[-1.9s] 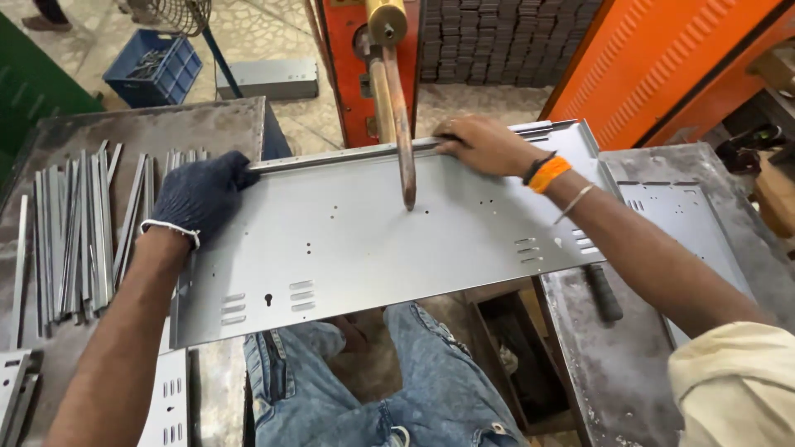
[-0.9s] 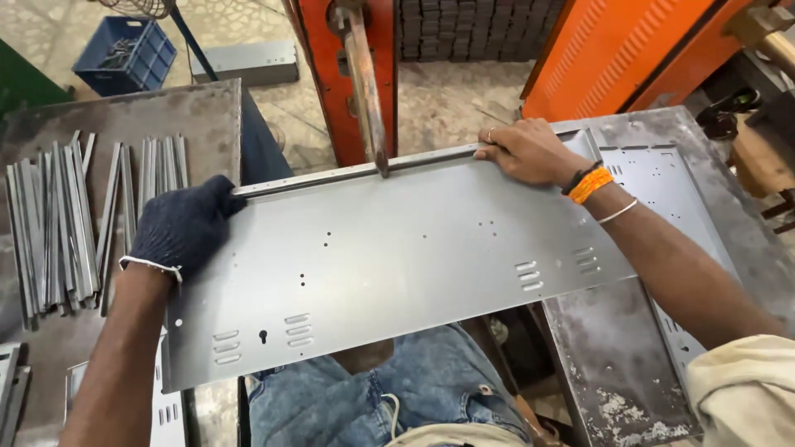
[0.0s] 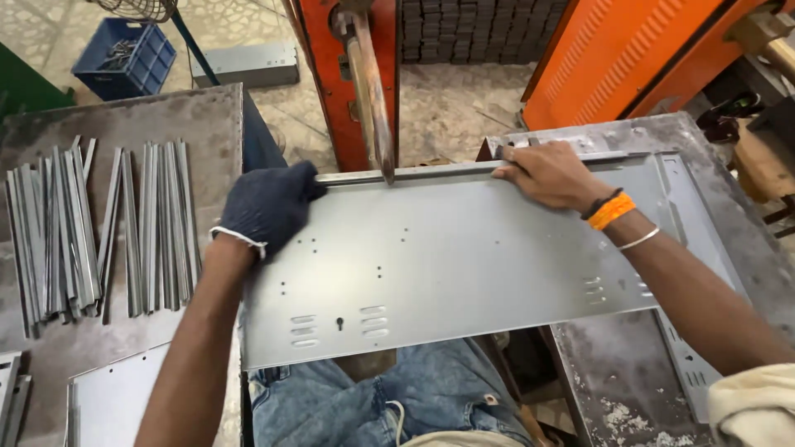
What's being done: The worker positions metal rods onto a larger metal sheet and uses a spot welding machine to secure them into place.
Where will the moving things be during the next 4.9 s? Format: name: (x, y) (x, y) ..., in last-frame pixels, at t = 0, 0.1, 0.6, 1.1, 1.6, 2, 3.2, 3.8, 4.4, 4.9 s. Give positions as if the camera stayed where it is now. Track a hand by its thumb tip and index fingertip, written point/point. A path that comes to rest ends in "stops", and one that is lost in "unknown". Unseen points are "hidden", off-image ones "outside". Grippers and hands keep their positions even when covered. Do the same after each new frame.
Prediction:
grey vented metal panel: (460, 258) (461, 256) (465, 258) (505, 246) (544, 241) (540, 227) (318, 270) (315, 287) (242, 303) (230, 316)
long square metal bar: (460, 169) (461, 169) (464, 170) (486, 163) (523, 160) (519, 148) (367, 176) (357, 186) (284, 200) (279, 212)
thin metal strip: (453, 175) (455, 175) (458, 176) (480, 171) (517, 168) (513, 155) (373, 183) (376, 190) (302, 203) (298, 215)
left hand: (313, 189)/(307, 185) (324, 188)/(315, 186) (332, 191)/(315, 193) (326, 154)/(335, 172) (348, 141)/(375, 172) (352, 139)/(367, 166) (365, 184)/(338, 188) (367, 193)/(329, 205) (296, 208)/(259, 222) (285, 222)/(252, 232)
right hand: (495, 174)/(512, 168) (503, 173)/(521, 169) (502, 178)/(522, 174) (519, 168)/(561, 165) (553, 163)/(590, 160) (554, 154)/(594, 150) (417, 175)/(438, 174) (415, 180)/(434, 179) (440, 174)/(431, 165) (444, 185)/(439, 181)

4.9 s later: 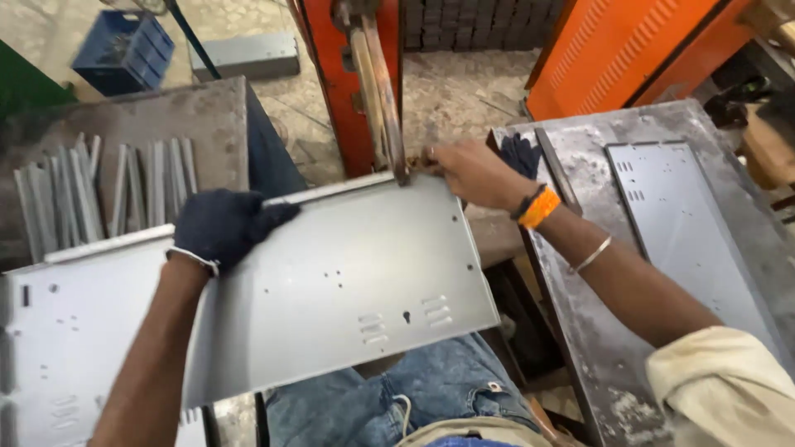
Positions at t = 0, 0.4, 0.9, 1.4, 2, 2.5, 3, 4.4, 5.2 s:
grey vented metal panel: (242, 304) (283, 330) (353, 327) (346, 329) (230, 361) (183, 375) stops
grey vented metal panel: (689, 236) (689, 236) (689, 236) (689, 236) (689, 236) (689, 236) (689, 236) outside (388, 206)
long square metal bar: (286, 200) (296, 216) (385, 235) (385, 242) (478, 233) (495, 214) (634, 195) (521, 157) (362, 313)
thin metal strip: (304, 202) (320, 218) (391, 240) (385, 248) hidden hidden hidden hidden hidden
left hand: (292, 210)/(260, 221) (309, 229)/(276, 234) (387, 248)/(353, 251) (385, 260)/(358, 251) (225, 300)/(225, 289) unknown
right hand: (449, 169)/(445, 164) (459, 177)/(450, 170) (444, 245)/(438, 206) (423, 253)/(425, 218) (535, 244)/(542, 237) (549, 281)/(553, 299) (648, 241)/(656, 246) (599, 179)/(589, 165) (414, 262)/(406, 251)

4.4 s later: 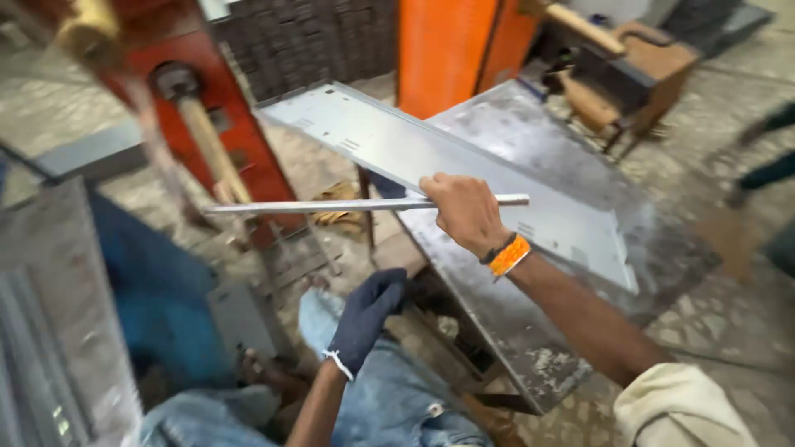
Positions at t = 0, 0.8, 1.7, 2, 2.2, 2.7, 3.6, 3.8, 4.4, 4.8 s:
grey vented metal panel: (460, 180) (206, 314) (226, 304) (216, 303) (225, 309) (206, 307) (251, 279) (238, 279) stops
long square metal bar: (366, 205) outside (505, 211) (436, 190) (274, 225) (205, 237) (230, 191) (220, 189) (223, 195) (226, 195)
left hand: (395, 291)/(402, 278) (224, 374)/(256, 351) (257, 364)/(252, 334) (254, 363)/(252, 336) (252, 366)/(251, 339) (253, 371)/(258, 344) (192, 407)/(197, 378) (115, 426)/(114, 416) outside outside
right hand: (442, 204)/(429, 194) (273, 362)/(259, 355) (602, 207)/(611, 192) (514, 202)/(522, 178) (351, 215)/(358, 194) (260, 202)/(261, 175) (285, 184)/(282, 171) (280, 184)/(266, 173) (280, 187)/(260, 176) (273, 187)/(256, 174)

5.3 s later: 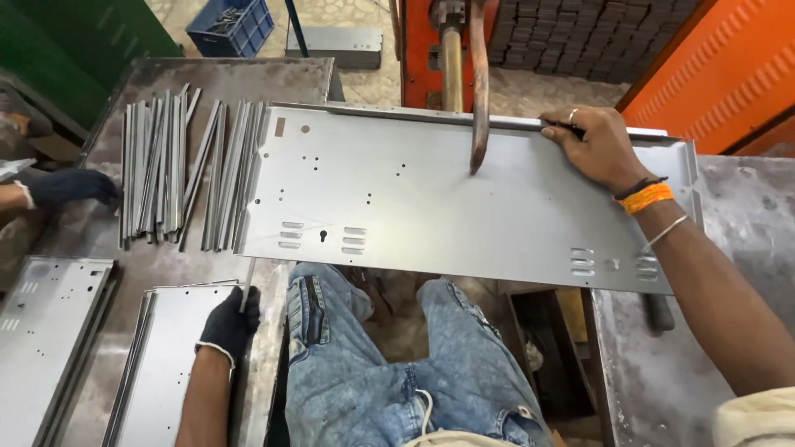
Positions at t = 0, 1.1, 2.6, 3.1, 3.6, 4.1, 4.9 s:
grey vented metal panel: (466, 199) (468, 205) (467, 197) (470, 197) (472, 202) (465, 207) (471, 246)
long square metal bar: (497, 122) (490, 121) (478, 121) (483, 121) (486, 121) (479, 124) (489, 154)
thin metal strip: hidden hidden (460, 128) (464, 129) (474, 129) (471, 131) (485, 161)
right hand: (546, 130)/(544, 117) (542, 120)/(550, 117) (529, 127)/(530, 115) (532, 126)/(531, 116) (531, 129)/(528, 116) (529, 128)/(531, 118) (526, 161)/(539, 160)

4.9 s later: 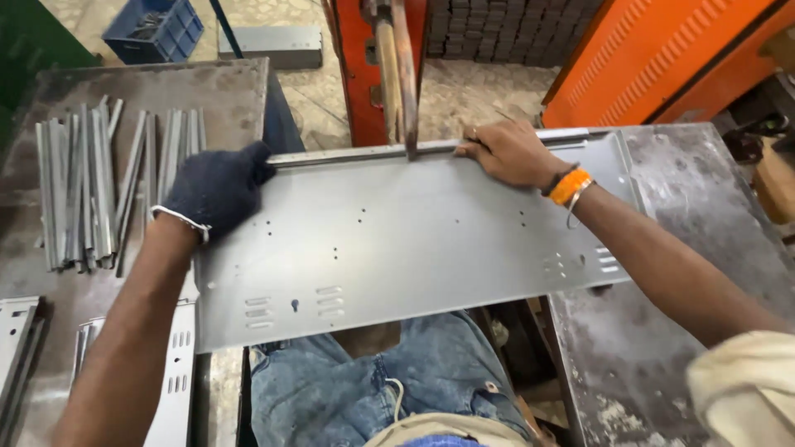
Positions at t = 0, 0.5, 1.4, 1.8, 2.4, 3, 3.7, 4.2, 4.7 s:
grey vented metal panel: (416, 238) (418, 255) (487, 234) (487, 233) (547, 243) (556, 238) (397, 242) (350, 236) (346, 249)
long square metal bar: (422, 147) (427, 165) (488, 146) (487, 150) (540, 158) (546, 155) (393, 158) (361, 154) (374, 159)
thin metal strip: (420, 154) (423, 171) (481, 153) (481, 156) (533, 164) (540, 162) (392, 164) (364, 160) (388, 165)
left hand: (255, 180)/(264, 161) (262, 197)/(266, 178) (337, 176)/(332, 173) (341, 170)/(335, 166) (384, 154)/(387, 154) (388, 148)/(388, 154) (358, 160)/(333, 163) (355, 167)/(318, 169) (385, 169)/(362, 174)
right hand: (459, 151)/(472, 148) (459, 172)/(474, 169) (503, 157)/(532, 149) (498, 157)/(518, 148) (550, 167)/(593, 175) (555, 167)/(591, 171) (469, 167)/(480, 153) (457, 153)/(474, 155) (450, 162)/(462, 163)

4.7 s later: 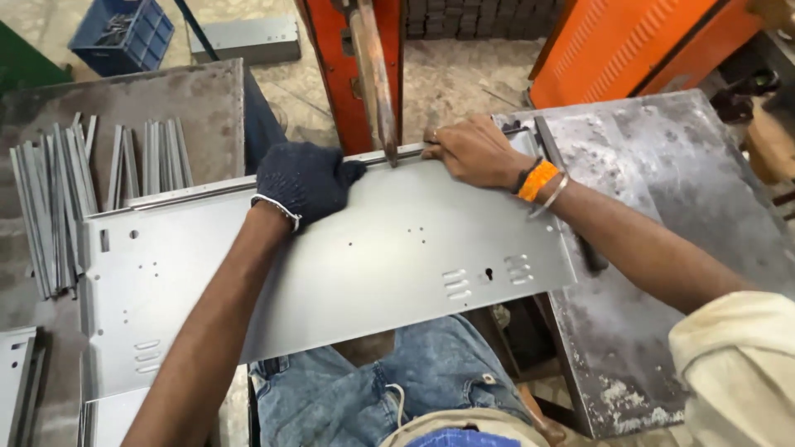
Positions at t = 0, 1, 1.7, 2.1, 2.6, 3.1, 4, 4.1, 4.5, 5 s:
grey vented metal panel: (329, 255) (245, 291) (230, 300) (258, 295) (278, 296) (239, 304) (252, 303) (261, 314) (301, 338) (298, 343)
long square metal bar: (348, 159) (264, 185) (255, 190) (277, 189) (288, 193) (255, 198) (266, 205) (276, 221) (331, 262) (335, 267)
thin metal strip: (363, 164) (296, 185) (285, 190) (302, 190) (314, 195) (274, 200) (290, 207) (300, 222) (343, 265) (336, 274)
left hand: (359, 168)/(337, 176) (295, 193)/(251, 213) (274, 199)/(236, 212) (294, 199)/(256, 212) (307, 203)/(270, 219) (273, 209)/(237, 227) (288, 217)/(251, 229) (299, 231)/(262, 241) (344, 276)/(302, 282) (337, 298)/(308, 279)
right hand: (427, 153)/(440, 153) (430, 151)/(441, 151) (434, 160)/(417, 151) (460, 159)/(436, 148) (459, 171)/(435, 161) (438, 157)/(433, 152) (437, 160)/(426, 145) (447, 176)/(432, 156) (443, 244)/(440, 217) (397, 263)/(391, 235)

